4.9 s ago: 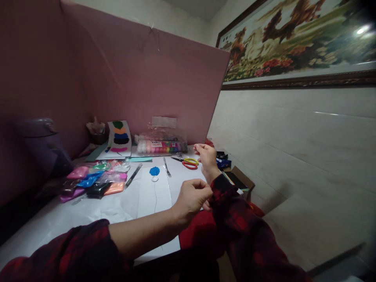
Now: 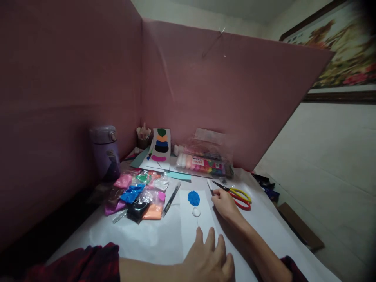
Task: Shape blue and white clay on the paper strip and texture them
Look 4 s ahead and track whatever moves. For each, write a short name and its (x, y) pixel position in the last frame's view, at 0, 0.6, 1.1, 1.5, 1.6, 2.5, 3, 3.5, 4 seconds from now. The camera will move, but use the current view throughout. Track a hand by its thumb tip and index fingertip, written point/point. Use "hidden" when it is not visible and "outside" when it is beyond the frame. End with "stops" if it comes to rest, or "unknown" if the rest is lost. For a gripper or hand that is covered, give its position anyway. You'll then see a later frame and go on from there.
left hand: (232, 271)/(231, 253) (226, 258)/(226, 249) (226, 256)/(225, 246) (227, 257)/(225, 248) (226, 257)/(225, 249) (236, 281)/(227, 247) outside/(229, 248) stops
right hand: (214, 197)/(212, 194) (209, 190)/(213, 192) (204, 198)/(207, 200) (202, 201)/(203, 202) (202, 202)/(203, 203) (205, 201)/(205, 199) (207, 199)/(208, 196) (204, 197)/(206, 197) (202, 200)/(203, 199)

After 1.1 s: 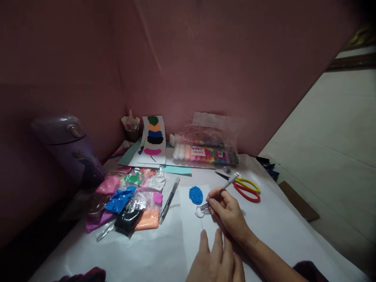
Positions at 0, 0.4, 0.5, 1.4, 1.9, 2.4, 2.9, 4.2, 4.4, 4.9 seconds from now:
metal fork: (220, 193) (217, 193) (217, 194) (218, 188) (220, 186) (219, 190) (216, 188) (217, 188) (216, 186) (218, 184)
left hand: (236, 262)/(235, 250) (237, 264)/(234, 251) (237, 263)/(234, 252) outside/(237, 251) outside/(238, 251) stops

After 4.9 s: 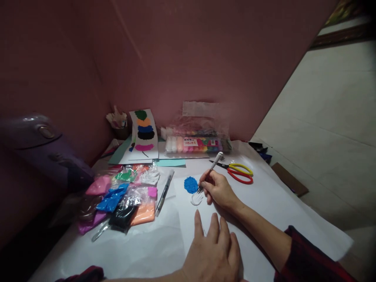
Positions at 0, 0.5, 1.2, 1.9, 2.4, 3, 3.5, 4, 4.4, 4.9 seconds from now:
metal fork: (210, 172) (216, 173) (210, 181) (209, 177) (214, 173) (210, 177) (217, 173) (211, 178) (211, 176) (216, 175)
right hand: (201, 182)/(202, 180) (205, 179)/(207, 178) (199, 190)/(201, 189) (201, 191)/(201, 189) (206, 183)/(208, 180) (202, 187)/(203, 186) (207, 183)/(208, 181) (202, 190)/(202, 189) (204, 187)/(205, 186) (207, 185)/(207, 183)

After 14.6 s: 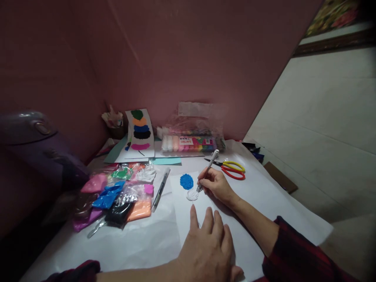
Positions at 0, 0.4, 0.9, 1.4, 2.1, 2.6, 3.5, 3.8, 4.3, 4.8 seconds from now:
metal fork: (207, 170) (210, 168) (207, 173) (205, 174) (217, 162) (197, 183) (177, 183) (175, 184) (175, 182) (172, 181)
left hand: (245, 270)/(229, 223) (245, 270)/(229, 223) (245, 270)/(229, 224) (246, 271)/(229, 224) (244, 263)/(230, 219) (204, 190)/(201, 189) (182, 176)/(181, 187) (182, 177)/(181, 183) (180, 179)/(181, 182) (176, 177)/(177, 178)
right hand: (199, 180)/(201, 178) (201, 177)/(202, 175) (199, 185)/(199, 183) (197, 187)/(197, 186) (206, 170)/(201, 170) (200, 189)/(200, 187) (196, 175)/(197, 183) (196, 176)/(196, 183) (194, 182)/(197, 190) (193, 183)/(198, 191)

